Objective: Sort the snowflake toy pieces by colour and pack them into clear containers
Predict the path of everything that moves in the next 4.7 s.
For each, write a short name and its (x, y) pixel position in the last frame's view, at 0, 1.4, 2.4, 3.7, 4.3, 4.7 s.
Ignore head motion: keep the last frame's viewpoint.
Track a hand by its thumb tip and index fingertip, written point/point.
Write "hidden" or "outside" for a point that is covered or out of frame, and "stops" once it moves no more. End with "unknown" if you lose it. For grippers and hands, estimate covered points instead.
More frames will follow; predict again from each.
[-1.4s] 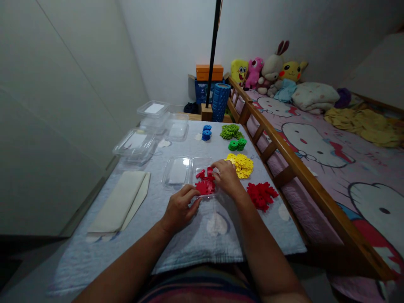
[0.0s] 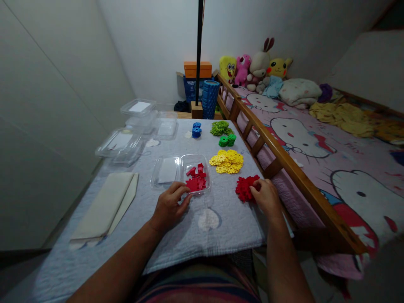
red toy piece: hidden hidden hidden (264, 183) (209, 170) hidden
right hand: (252, 186)/(252, 188) (240, 170)/(237, 170) (235, 173)/(233, 175) (262, 185)/(262, 179) (209, 173)/(205, 173) (215, 170)/(210, 166)

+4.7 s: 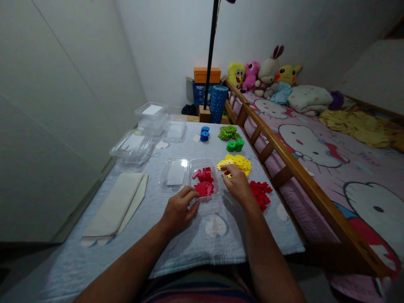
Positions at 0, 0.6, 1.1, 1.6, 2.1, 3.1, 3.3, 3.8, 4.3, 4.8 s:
red toy piece: hidden (271, 187) (245, 180) (204, 175) hidden hidden hidden hidden hidden hidden
left hand: (198, 200)/(201, 198) (199, 200)/(201, 198) (199, 199)/(200, 197) (190, 188)/(185, 183) (196, 189)/(189, 196) (192, 188)/(188, 181) stops
right hand: (223, 175)/(219, 171) (269, 190)/(266, 184) (244, 181)/(241, 178) (204, 178)/(201, 174) (268, 184)/(263, 178) (210, 178)/(207, 174) (208, 177)/(206, 171) (263, 185)/(260, 180) (267, 187)/(263, 187) (219, 176)/(215, 177)

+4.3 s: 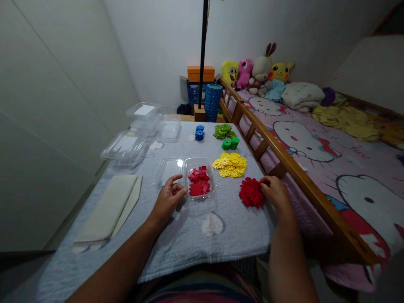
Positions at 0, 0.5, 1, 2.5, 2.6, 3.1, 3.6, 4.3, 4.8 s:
right hand: (262, 184)/(258, 184) (214, 175)/(210, 176) (228, 169)/(225, 167) (210, 176)/(207, 177) (205, 177)/(202, 178) (237, 175)/(234, 175) unknown

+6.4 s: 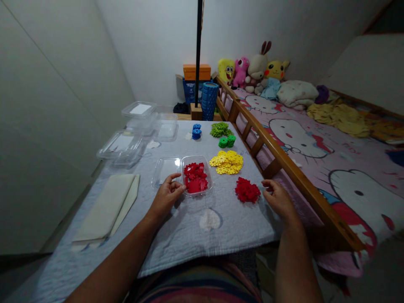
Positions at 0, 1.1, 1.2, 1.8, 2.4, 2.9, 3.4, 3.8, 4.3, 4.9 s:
red toy piece: hidden (254, 180) (237, 176) hidden hidden hidden hidden hidden hidden hidden
red toy piece: hidden hidden hidden hidden (254, 189) (232, 176) hidden hidden hidden hidden
red toy piece: hidden hidden hidden hidden hidden hidden hidden hidden (251, 191) (208, 174)
right hand: (262, 191)/(259, 183) (257, 181)/(255, 181) (241, 177)/(240, 176) (238, 170)/(237, 170) (256, 191)/(251, 188) (234, 178)/(230, 178) (214, 174)/(206, 169) (255, 190)/(252, 182) (247, 195)/(247, 182) (207, 182)/(203, 170)

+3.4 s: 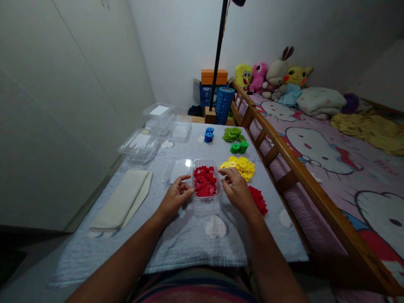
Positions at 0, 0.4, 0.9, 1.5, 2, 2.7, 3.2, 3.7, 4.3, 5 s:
red toy piece: hidden hidden (261, 203) (218, 179) hidden hidden hidden hidden hidden hidden
red toy piece: hidden hidden hidden hidden hidden (255, 200) (239, 185) hidden hidden hidden
bunch of red toy pieces: hidden hidden hidden hidden hidden hidden hidden hidden (255, 202) (208, 182)
right hand: (224, 180)/(216, 174) (266, 202)/(263, 193) (257, 206)/(258, 192) (216, 188)/(213, 175) (223, 178)/(220, 168) (254, 202)/(251, 200) (240, 188)/(237, 187) (238, 185)/(234, 178) (250, 209)/(250, 192) (201, 192)/(205, 177)

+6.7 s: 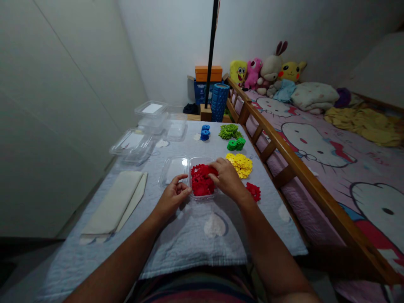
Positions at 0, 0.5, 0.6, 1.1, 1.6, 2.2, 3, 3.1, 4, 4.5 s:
bunch of red toy pieces: (208, 171) (200, 165) (200, 165) hidden hidden hidden hidden hidden hidden hidden
red square toy frame: hidden hidden hidden (252, 191) (252, 191) (252, 191) (251, 192) (251, 192) (231, 181) (205, 181)
left hand: (193, 188)/(189, 178) (193, 188)/(188, 178) (193, 187)/(188, 178) (193, 188)/(188, 177) (192, 187)/(187, 174) (194, 187)/(194, 175) (196, 193)/(195, 192) (196, 193)/(195, 192) (195, 192)/(193, 185) (194, 191)/(191, 181)
right hand: (209, 174)/(207, 170) (214, 166)/(210, 162) (214, 167)/(211, 162) (200, 169)/(198, 166) (229, 168)/(225, 168) (262, 186)/(258, 182) (254, 194)/(253, 190) (254, 194)/(253, 190) (234, 178)/(232, 177) (211, 177)/(209, 172)

